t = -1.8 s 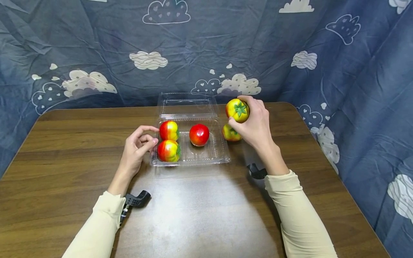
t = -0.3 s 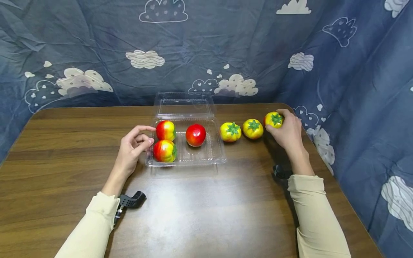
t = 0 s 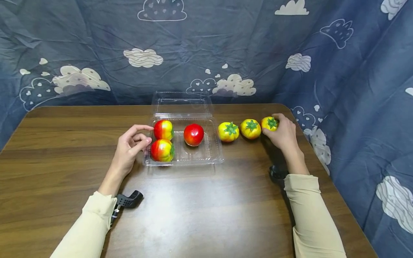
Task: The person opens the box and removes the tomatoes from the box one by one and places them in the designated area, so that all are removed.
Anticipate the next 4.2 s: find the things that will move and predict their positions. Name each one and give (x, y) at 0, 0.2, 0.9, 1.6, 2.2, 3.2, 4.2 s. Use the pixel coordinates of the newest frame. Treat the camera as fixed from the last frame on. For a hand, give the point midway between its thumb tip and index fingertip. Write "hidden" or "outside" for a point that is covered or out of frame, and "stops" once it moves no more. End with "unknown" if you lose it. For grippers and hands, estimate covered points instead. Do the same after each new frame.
right hand: (273, 122) (274, 121) (264, 115) (239, 119) (220, 121) (195, 132) (194, 135)

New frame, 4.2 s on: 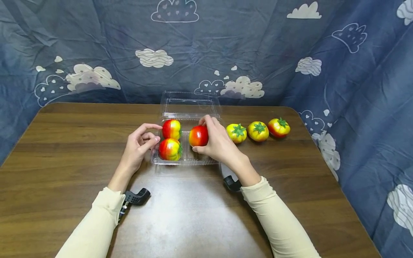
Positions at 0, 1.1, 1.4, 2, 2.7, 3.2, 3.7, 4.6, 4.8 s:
red-yellow tomato: (199, 137) (207, 125) (209, 124) (212, 126) (242, 132) (244, 143) (242, 151) stops
right hand: (202, 136) (210, 124) (213, 124) (215, 126) (244, 131) (247, 142) (244, 151) (249, 143) (246, 138)

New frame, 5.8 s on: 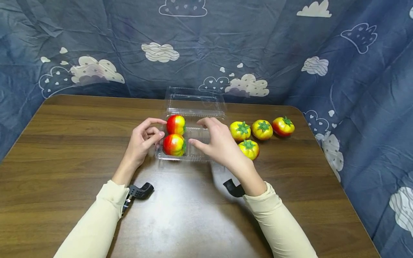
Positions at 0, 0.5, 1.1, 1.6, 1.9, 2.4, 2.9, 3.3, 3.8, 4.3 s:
red-yellow tomato: (174, 145) (174, 145) (173, 145) (177, 141) (179, 140) (184, 138) (189, 134) (208, 136) (227, 132) (254, 133)
right hand: (200, 132) (186, 137) (180, 143) (183, 139) (184, 138) (187, 136) (191, 132) (207, 132) (226, 128) (253, 130)

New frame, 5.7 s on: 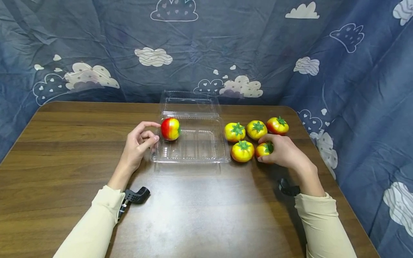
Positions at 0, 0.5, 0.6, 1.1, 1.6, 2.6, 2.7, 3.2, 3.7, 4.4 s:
right hand: (264, 151) (268, 140) (267, 139) (251, 130) (226, 125) (196, 117) (193, 116) (181, 120) (177, 125) (177, 130)

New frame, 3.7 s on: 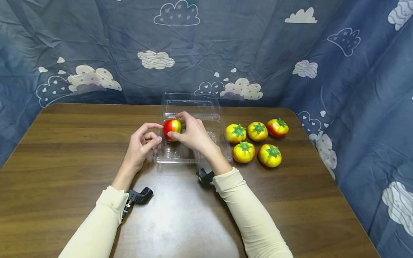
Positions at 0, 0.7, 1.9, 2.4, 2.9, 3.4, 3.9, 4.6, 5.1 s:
red-yellow tomato: (172, 130) (173, 132) (189, 129) (198, 127) (221, 128) (258, 130) (291, 133) (293, 144) (289, 148)
right hand: (180, 126) (179, 131) (191, 127) (199, 127) (222, 126) (260, 129) (288, 131) (292, 144) (289, 146)

